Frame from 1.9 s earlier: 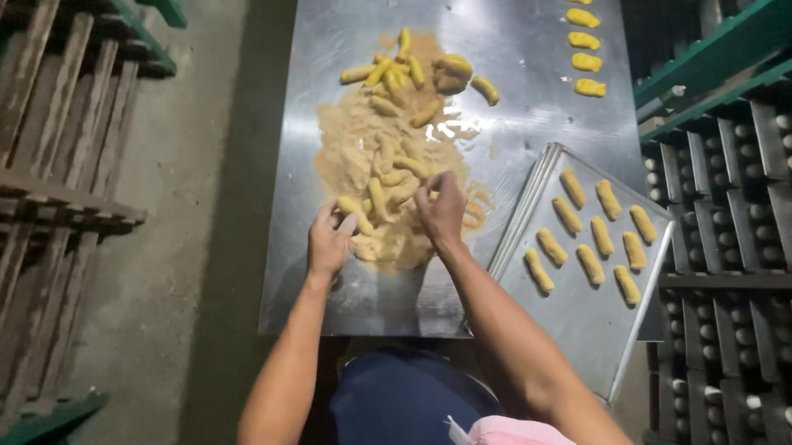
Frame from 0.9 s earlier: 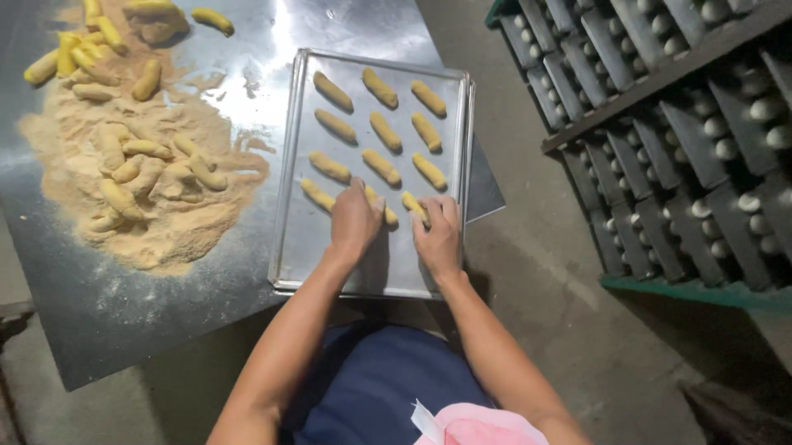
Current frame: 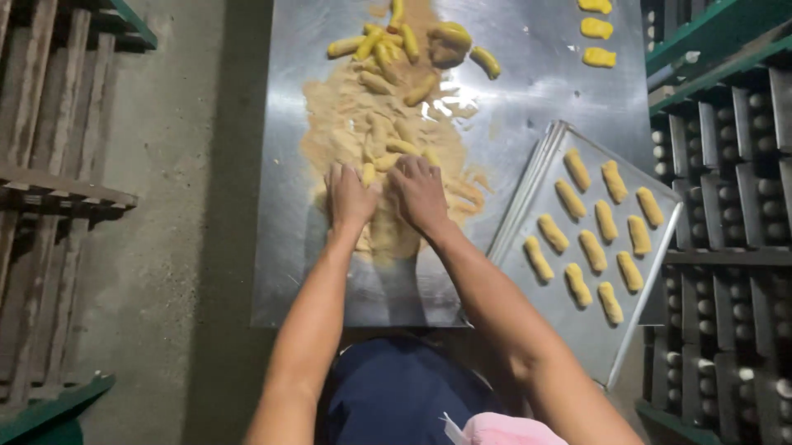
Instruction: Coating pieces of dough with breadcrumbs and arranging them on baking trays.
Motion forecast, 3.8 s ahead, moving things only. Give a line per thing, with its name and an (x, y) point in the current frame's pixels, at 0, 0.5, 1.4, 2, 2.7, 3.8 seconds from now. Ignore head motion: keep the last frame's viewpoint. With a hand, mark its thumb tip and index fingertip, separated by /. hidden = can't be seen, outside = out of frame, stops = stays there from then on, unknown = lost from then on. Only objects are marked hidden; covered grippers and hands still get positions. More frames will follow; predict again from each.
crumb-coated dough roll: (368, 174) (345, 207) (507, 294) (500, 310) stops
crumb-coated dough roll: hidden hidden hidden (607, 340) (607, 363) (607, 363)
left hand: (375, 181)/(359, 172) (341, 193)/(345, 183) (523, 293)/(512, 276) (542, 291)/(544, 262) (563, 285)/(569, 250) (581, 236)/(585, 196)
right hand: (404, 188)/(395, 168) (403, 162)/(398, 150) (555, 325)/(563, 312) (598, 345)/(615, 328) (574, 299)/(597, 275) (612, 260)/(636, 236)

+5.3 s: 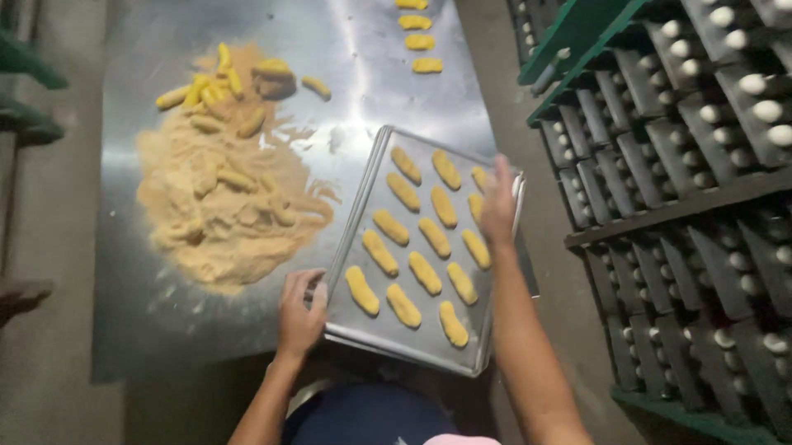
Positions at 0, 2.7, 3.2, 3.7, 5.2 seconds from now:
metal baking tray: (423, 247) outside outside hidden hidden
left hand: (323, 284)/(322, 269) outside unknown

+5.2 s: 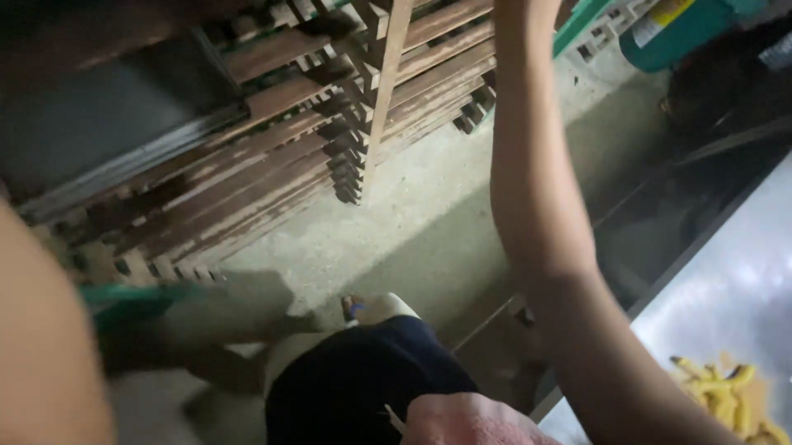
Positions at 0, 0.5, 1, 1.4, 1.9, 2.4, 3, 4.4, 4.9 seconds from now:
crumb-coated dough roll: hidden hidden hidden hidden hidden (629, 368) outside outside outside
crumb-coated dough roll: hidden hidden hidden hidden hidden (702, 386) outside outside outside
left hand: outside/(105, 39) (289, 380)/(291, 383) (301, 308)/(301, 300) (525, 385)/(529, 370) (616, 375)/(622, 360) (610, 361)/(604, 346) outside/(703, 431) (622, 402)/(618, 389) (658, 372)/(651, 350)

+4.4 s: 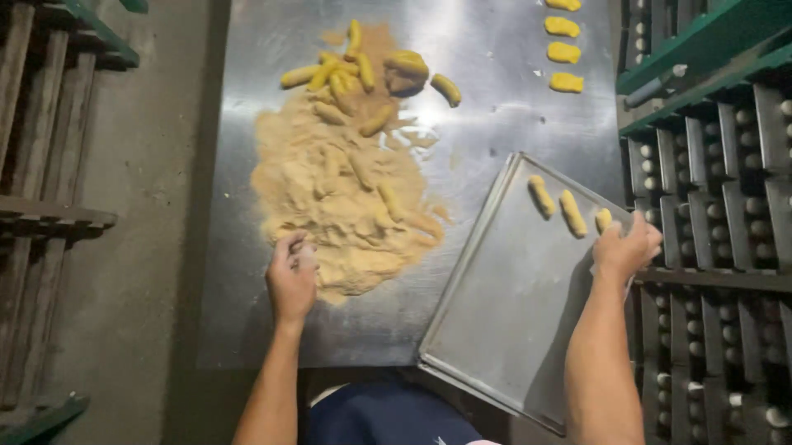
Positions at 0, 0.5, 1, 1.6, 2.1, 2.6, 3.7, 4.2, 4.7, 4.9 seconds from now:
crumb-coated dough roll: (604, 222) (613, 241) stops
crumb-coated dough roll: hidden hidden (340, 176) (523, 220) (524, 226) (526, 231) (521, 220) stops
crumb-coated dough roll: hidden hidden (378, 178) (555, 240) (558, 248) stops
crumb-coated dough roll: hidden hidden hidden (400, 199) (400, 199) (400, 199) (396, 189) (449, 205) (496, 251) (603, 276)
crumb-coated dough roll: hidden hidden hidden (344, 187) (344, 187) (344, 187) hidden (347, 184) (432, 242) (506, 262)
crumb-coated dough roll: hidden hidden hidden hidden hidden hidden hidden (421, 211) (496, 240) (526, 252)
left hand: (308, 249)/(305, 237) (362, 176)/(348, 159) (336, 183)/(323, 156) (534, 219)/(510, 204) (531, 210)/(545, 182) (518, 226)/(524, 207) (344, 172)/(327, 161) (352, 194)/(341, 180) (428, 241)/(420, 223) (498, 251)/(483, 236)
right hand: (616, 229)/(633, 216) (445, 197)/(455, 177) (385, 190)/(393, 174) (556, 246)/(569, 234) (590, 236)/(614, 221) (579, 260)/(599, 243) (392, 200)/(403, 189) (435, 208)/(431, 196) (502, 269)/(504, 249) (594, 287)/(607, 272)

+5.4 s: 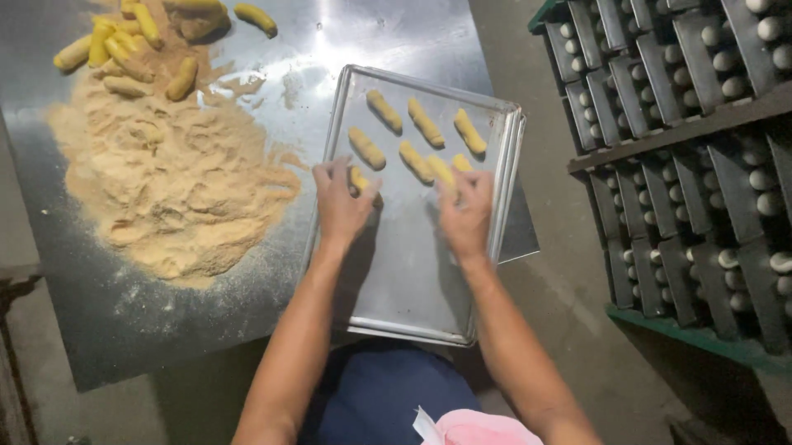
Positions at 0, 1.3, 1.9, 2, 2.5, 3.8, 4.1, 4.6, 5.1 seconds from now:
crumb-coated dough roll: (364, 185) (347, 191) stops
crumb-coated dough roll: (442, 172) (389, 200) stops
clump of yellow dough pieces: (196, 15) (196, 15) (196, 15) (196, 15) (196, 15) (204, 102) (170, 113) stops
bunch of yellow dough rolls: (118, 44) (118, 44) (118, 44) (118, 44) (118, 44) (175, 126) (194, 143) (192, 141) (169, 151)
left hand: (370, 181)/(346, 162) (185, 181)/(159, 148) (168, 117)/(161, 100) (176, 124)/(177, 117) (209, 178)/(214, 162) (182, 78)/(174, 71) (215, 14)/outside (178, 116)/(191, 83) (165, 144)/(155, 117)
right hand: (441, 189)/(450, 169) (209, 173)/(212, 136) (227, 146)/(240, 136) (218, 155)/(233, 136) (252, 193)/(264, 162) (202, 111)/(212, 82) (262, 178)/(272, 161) (261, 170)/(282, 147) (197, 136)/(206, 117)

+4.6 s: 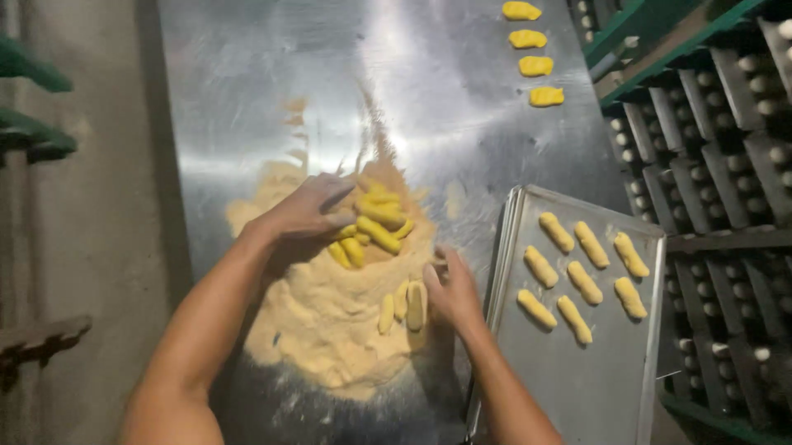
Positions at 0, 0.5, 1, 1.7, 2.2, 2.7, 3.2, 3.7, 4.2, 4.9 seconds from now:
crumb-coated dough roll: hidden hidden hidden hidden hidden (301, 303) (309, 330) (480, 339) (494, 339) (497, 336)
crumb-coated dough roll: hidden hidden hidden hidden hidden (356, 246) (405, 309) (581, 322) (588, 324) (588, 324)
bunch of yellow dough rolls: (353, 239) (324, 246) (317, 257) (307, 260) (315, 271) (293, 278) stops
left hand: (352, 219)/(356, 185) (331, 243)/(312, 212) (304, 256)/(297, 235) (301, 281)/(269, 256) (313, 293)/(278, 272) (278, 300)/(266, 281) (324, 349)/(307, 325) (498, 340)/(482, 326) (491, 333)/(477, 321) (324, 350)/(309, 337)
right hand: (421, 269)/(435, 245) (359, 234)/(363, 215) (316, 253)/(318, 234) (332, 257)/(346, 228) (343, 285)/(346, 252) (340, 282)/(341, 258) (420, 338)/(413, 310) (592, 335)/(600, 326) (525, 368)/(534, 348) (386, 306)/(410, 279)

